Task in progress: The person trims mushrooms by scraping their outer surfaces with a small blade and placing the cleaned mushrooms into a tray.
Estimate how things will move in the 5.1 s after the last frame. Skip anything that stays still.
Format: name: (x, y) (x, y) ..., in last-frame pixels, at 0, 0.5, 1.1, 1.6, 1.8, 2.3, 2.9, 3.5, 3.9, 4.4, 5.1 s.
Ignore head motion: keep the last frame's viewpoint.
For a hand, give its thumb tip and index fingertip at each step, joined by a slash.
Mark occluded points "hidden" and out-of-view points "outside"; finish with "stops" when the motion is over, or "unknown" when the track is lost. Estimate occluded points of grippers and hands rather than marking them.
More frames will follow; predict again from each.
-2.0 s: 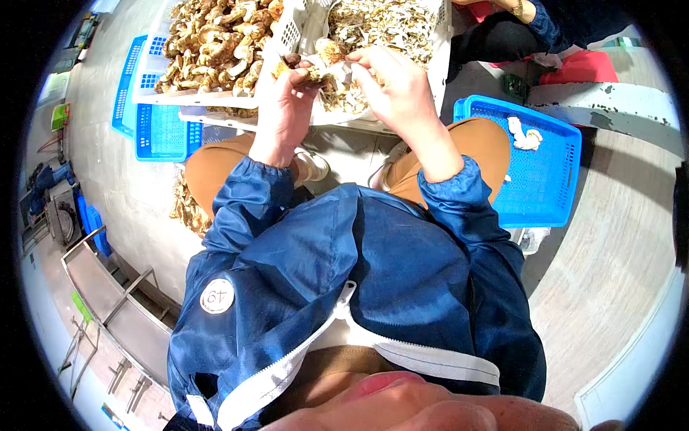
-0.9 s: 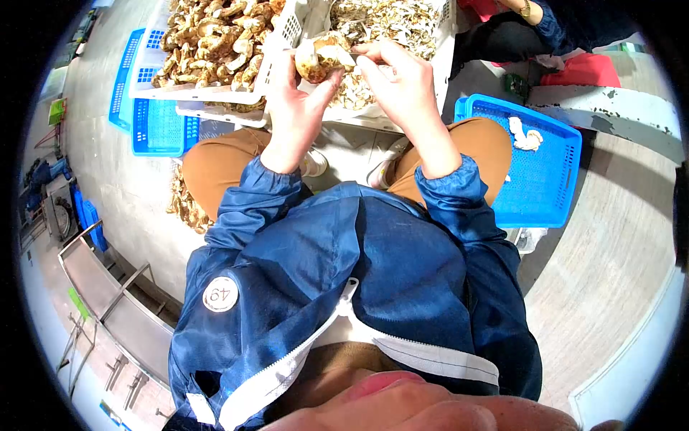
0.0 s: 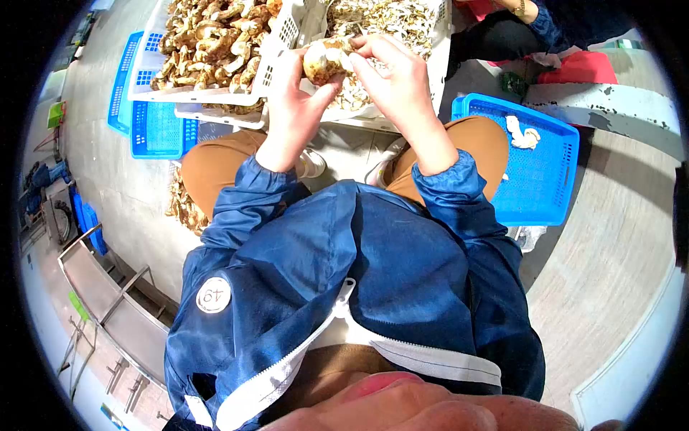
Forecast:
small metal blade: (348, 53) (390, 43) (353, 54) (378, 43) (367, 50) (347, 53) (384, 42) (348, 55) (386, 46) (353, 57) (365, 47)
left hand: (339, 79)/(321, 54) (310, 68)/(303, 44) (308, 68)/(303, 47) (308, 72)/(304, 54) (301, 70)/(300, 52) (329, 76)/(328, 58) (312, 74)/(305, 62) (322, 91)/(327, 68) (323, 82)/(316, 72) (317, 77)/(313, 71) (305, 75)/(290, 69)
right hand: (355, 59)/(361, 54) (392, 44)/(394, 47) (359, 60)/(365, 56) (381, 46)/(386, 48) (372, 51)/(382, 51) (356, 57)/(362, 52) (391, 41)/(398, 43) (356, 59)/(361, 53) (388, 48)/(393, 53) (361, 58)/(365, 56) (370, 53)/(378, 52)

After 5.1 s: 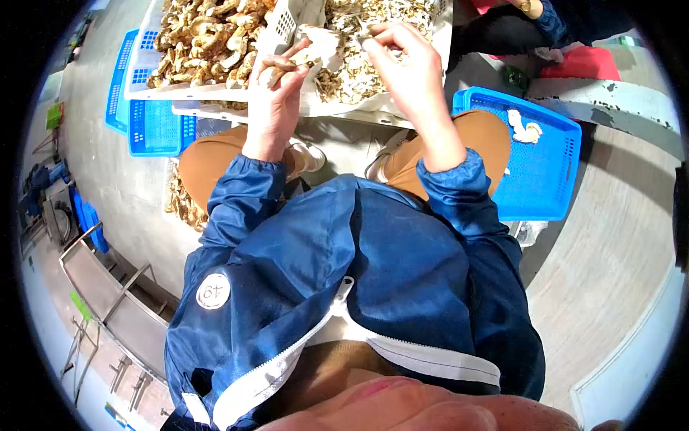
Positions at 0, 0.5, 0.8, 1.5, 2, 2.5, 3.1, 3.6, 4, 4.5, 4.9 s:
mushroom with curved stem: (309, 55) (313, 54) (312, 60) (310, 57) (313, 61) (310, 58) (320, 61) (312, 62) (326, 68) (318, 65) (327, 66)
small metal blade: (364, 40) (345, 45) (376, 35) (347, 58) (355, 54) (367, 38) (362, 45) (372, 42) (347, 57) (368, 51) (365, 45)
left hand: (302, 70)/(286, 64) (304, 72)/(290, 67) (301, 72)/(287, 66) (302, 74)/(290, 75) (299, 78)/(286, 78) (296, 73)/(281, 63) (303, 73)/(292, 63) (306, 62)/(301, 46) (318, 80)/(316, 51) (318, 77)/(309, 51) (320, 86)/(329, 57)
right hand: (369, 46)/(378, 46) (352, 51)/(356, 46) (375, 35)/(379, 37) (355, 57)/(356, 54) (362, 49)/(362, 51) (373, 37)/(378, 37) (365, 45)/(372, 47) (374, 46)/(380, 47) (355, 63)/(359, 58) (377, 46)/(382, 52) (371, 49)/(381, 48)

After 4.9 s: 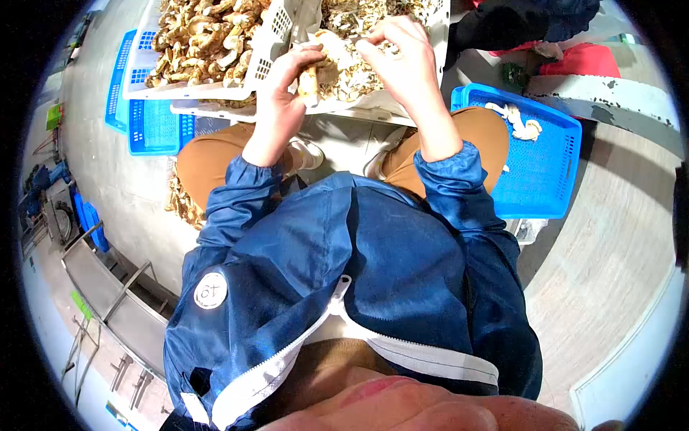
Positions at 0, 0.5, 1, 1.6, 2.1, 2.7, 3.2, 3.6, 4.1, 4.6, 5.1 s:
small metal blade: (357, 42) (350, 50) (363, 53) (384, 40) (339, 55) (379, 40) (342, 57) (365, 47) (336, 60) (384, 36) (334, 66)
left hand: (314, 83)/(322, 54) (311, 82)/(324, 57) (310, 87)/(316, 50) (306, 79)/(308, 62) (319, 79)/(315, 62) (308, 73)/(311, 60) (323, 80)/(317, 69) (320, 82)/(315, 69) (318, 76)/(311, 59) stops
right hand: (364, 46)/(374, 45) (356, 57)/(357, 52) (366, 53)/(373, 55) (387, 39)/(396, 39) (347, 60)/(351, 56) (383, 40)/(392, 41) (348, 61)/(354, 57) (372, 42)/(373, 46) (344, 62)/(351, 56) (382, 37)/(390, 36) (342, 70)/(345, 65)

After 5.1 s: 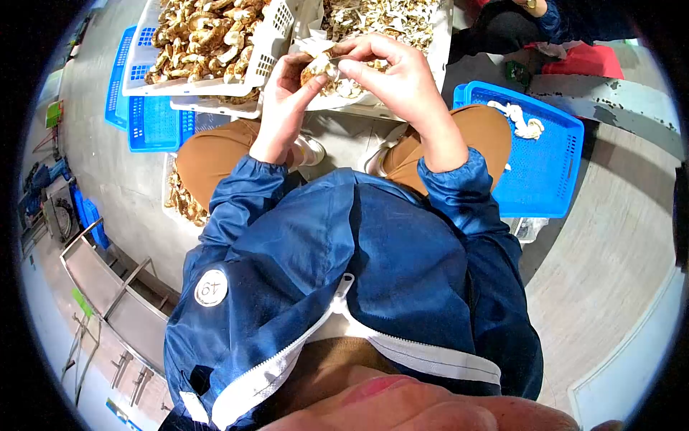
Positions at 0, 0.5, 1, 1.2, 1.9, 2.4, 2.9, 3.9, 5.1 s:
mushroom with curved stem: (322, 66) (323, 68) (323, 64) (321, 60) (321, 59) (321, 60) (324, 61) (339, 54) (319, 87)
small metal blade: (337, 62) (337, 59) (344, 57) (343, 57) (348, 50) (361, 40) (345, 51) hidden (330, 84)
left hand: (325, 78)/(314, 57) (327, 81)/(316, 63) (326, 78)/(313, 59) (323, 79)/(311, 58) (318, 81)/(310, 58) (320, 77)/(311, 50) (324, 76)/(315, 55) (324, 66)/(323, 53) (288, 68)/(323, 56)
right hand: (344, 67)/(348, 61) (345, 63)/(348, 58) (350, 61)/(355, 59) (349, 62)/(355, 57) (350, 57)/(354, 54) (364, 42)/(368, 44) (352, 55)/(360, 52) (374, 46)/(373, 52) (338, 94)/(345, 87)

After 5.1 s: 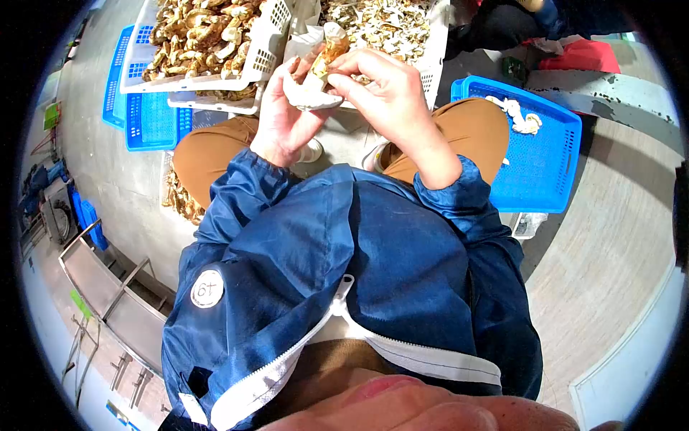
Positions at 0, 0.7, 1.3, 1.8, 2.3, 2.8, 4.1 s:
mushroom with curved stem: (317, 78) (321, 75) (321, 68) (319, 59) (318, 68) stops
small metal blade: (327, 73) (332, 66) (373, 25) (335, 55) (412, 13) (330, 57) (348, 41)
right hand: (336, 82)/(342, 76) (340, 68)/(347, 67) (374, 28)/(381, 23) (342, 59)/(346, 53) (409, 15)/(414, 18) (337, 61)/(343, 56) (353, 48)/(354, 44)

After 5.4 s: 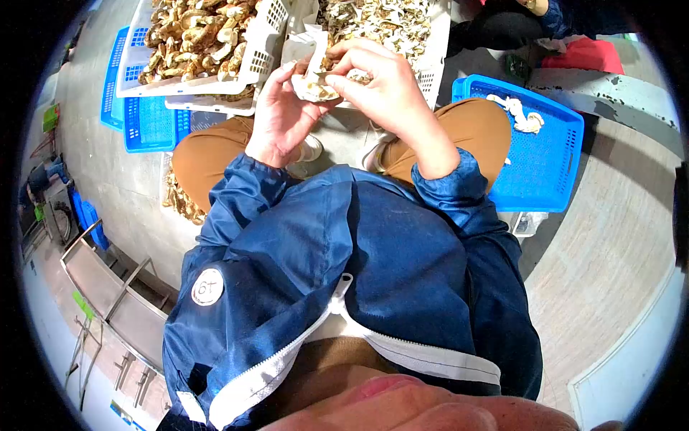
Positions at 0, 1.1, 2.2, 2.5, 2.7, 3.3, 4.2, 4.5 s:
mushroom with curved stem: (314, 73) (312, 72) (316, 71) (316, 70) (317, 72) (314, 72) (295, 68) (306, 66)
small metal blade: (323, 78) (353, 28) (328, 73) (329, 62) (363, 28) (327, 70) (354, 32) (323, 69)
left hand: (285, 63)/(319, 54) (294, 67)/(314, 58) (303, 64)/(311, 51) (303, 66)/(312, 52) (299, 70)/(315, 55) (296, 57)/(321, 46) (271, 66)/(306, 53) (286, 64)/(317, 54)
right hand: (335, 79)/(342, 71) (358, 32)/(361, 29) (338, 75)/(343, 69) (336, 66)/(339, 59) (363, 34)/(368, 30) (336, 73)/(338, 68) (357, 39)/(367, 37) (334, 71)/(336, 65)

